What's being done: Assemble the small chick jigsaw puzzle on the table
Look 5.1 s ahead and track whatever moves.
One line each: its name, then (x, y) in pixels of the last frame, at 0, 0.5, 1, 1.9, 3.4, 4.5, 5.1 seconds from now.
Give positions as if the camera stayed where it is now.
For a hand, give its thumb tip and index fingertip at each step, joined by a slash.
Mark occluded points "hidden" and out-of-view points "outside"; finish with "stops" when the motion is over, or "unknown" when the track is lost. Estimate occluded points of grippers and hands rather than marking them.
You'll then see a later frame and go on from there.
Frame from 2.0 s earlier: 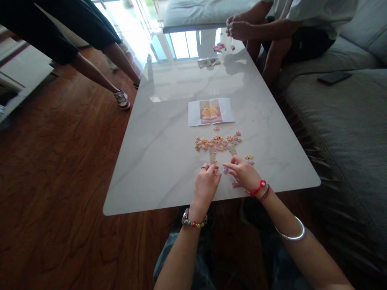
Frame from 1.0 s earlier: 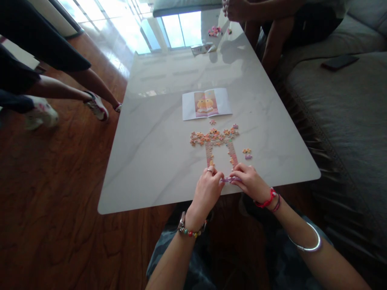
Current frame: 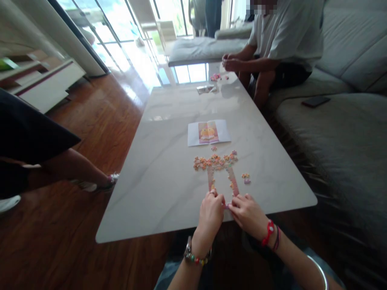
purple edge puzzle piece: (234, 152) (233, 152) (227, 170) (219, 202) (222, 208) stops
left hand: (222, 205)/(224, 206) (213, 147)/(213, 146) (225, 175)/(224, 172) (219, 208)/(219, 204) (220, 208)/(220, 208) (221, 213)/(222, 197) (209, 201)/(211, 189)
right hand: (232, 212)/(230, 213) (234, 151)/(231, 148) (230, 174)/(229, 171) (223, 202)/(219, 198) (228, 216)/(223, 209) (226, 208)/(225, 209) (248, 183)/(248, 185)

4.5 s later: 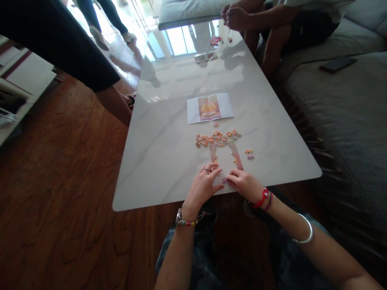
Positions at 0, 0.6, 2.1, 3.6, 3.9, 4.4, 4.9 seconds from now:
purple corner puzzle piece: (250, 156) (251, 156) (218, 181) (216, 183) stops
left hand: (224, 186)/(224, 172) (212, 176)/(214, 164) (219, 184)/(218, 180) (217, 176)/(214, 158) (222, 184)/(218, 161) (220, 184)/(217, 162) (217, 174)/(215, 157)
right hand: (228, 182)/(228, 183) (251, 158)/(251, 160) (226, 186)/(222, 183) (238, 171)/(232, 160) (237, 173)/(232, 158) (237, 172)/(231, 160) (235, 159)/(232, 147)

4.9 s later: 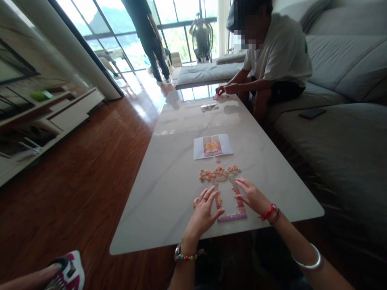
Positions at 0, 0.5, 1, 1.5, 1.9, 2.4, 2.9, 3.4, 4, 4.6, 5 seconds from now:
pink-orange edge puzzle piece: (218, 160) (218, 160) (212, 157) (219, 206) (220, 212) stops
left hand: (221, 213)/(219, 194) (210, 164)/(213, 159) (208, 162)/(211, 157) (216, 208)/(218, 204) (217, 223)/(216, 219) (221, 224)/(220, 223) (218, 219)/(217, 217) (222, 221)/(218, 219) (222, 221)/(219, 219) (218, 218)/(217, 214) (216, 211)/(218, 213)
right hand: (238, 196)/(234, 184) (227, 160)/(225, 158) (217, 161)/(215, 162) (222, 213)/(221, 214) (224, 214)/(224, 215) (227, 214)/(228, 214) (224, 214)/(223, 216) (223, 216)/(221, 216) (224, 214)/(224, 217) (223, 217)/(221, 218) (223, 218)/(222, 220)

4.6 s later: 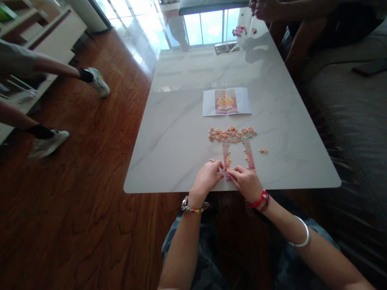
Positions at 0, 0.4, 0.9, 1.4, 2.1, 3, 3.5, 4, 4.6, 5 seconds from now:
left hand: (224, 174)/(223, 171) (223, 168)/(225, 170) (224, 171)/(223, 168) (224, 171)/(227, 168) (225, 171)/(225, 168) (228, 172)/(228, 157) (226, 173)/(228, 155) (225, 173)/(228, 156) (227, 175)/(226, 147) (226, 172)/(224, 146)
right hand: (229, 174)/(227, 174) (230, 175)/(228, 176) (231, 177)/(228, 175) (232, 182)/(230, 179) (233, 179)/(229, 175) (252, 167)/(249, 154) (251, 171)/(245, 155) (249, 175)/(243, 156) (245, 164)/(239, 145) (263, 152)/(261, 143)

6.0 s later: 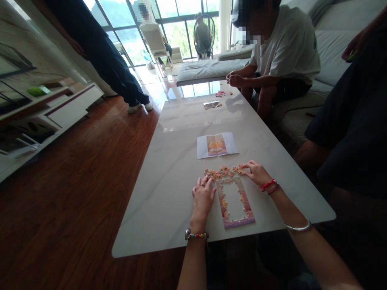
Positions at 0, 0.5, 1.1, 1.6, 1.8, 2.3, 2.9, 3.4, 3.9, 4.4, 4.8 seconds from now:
orange patterned puzzle piece: hidden hidden hidden hidden hidden (212, 174) (233, 177) (241, 177) (246, 172) (244, 169) (244, 169)
left hand: (214, 190)/(213, 179) (207, 182)/(206, 178) (207, 181)/(207, 177) (209, 181)/(208, 177) (214, 180)/(214, 175) (207, 183)/(206, 178) (207, 183)/(207, 180) (212, 187)/(214, 182) (208, 186)/(207, 179) (206, 182)/(204, 176) (213, 186)/(214, 176)
right hand: (244, 172)/(241, 170) (244, 171)/(241, 169) (230, 168)/(230, 168) (227, 169)/(226, 167) (216, 175)/(215, 175) (217, 180)/(215, 180) (238, 180)/(237, 179) (243, 180)/(242, 179) (249, 176)/(248, 176) (242, 169)/(240, 167) (242, 165)/(239, 164)

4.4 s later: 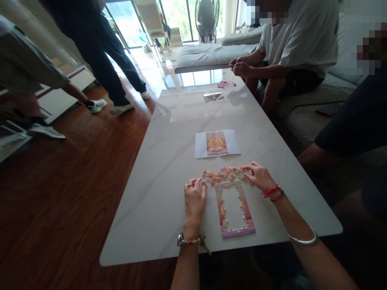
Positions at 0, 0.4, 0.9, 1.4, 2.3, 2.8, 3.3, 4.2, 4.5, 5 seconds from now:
left hand: (204, 186)/(202, 178) (211, 190)/(212, 179) (211, 188)/(212, 177) (214, 185)/(216, 174) (216, 186)/(218, 173) (217, 187)/(216, 172) (215, 185)/(214, 173) (210, 188)/(213, 181) (209, 186)/(212, 180) (206, 184)/(208, 178)
right hand: (244, 173)/(241, 169) (243, 167)/(240, 166) (250, 169)/(248, 170) (247, 168)/(243, 164) (237, 164)/(235, 164) (236, 166)/(232, 163) (224, 166)/(223, 165) (246, 167)/(244, 168) (247, 164)/(245, 165) (225, 173)/(225, 172)

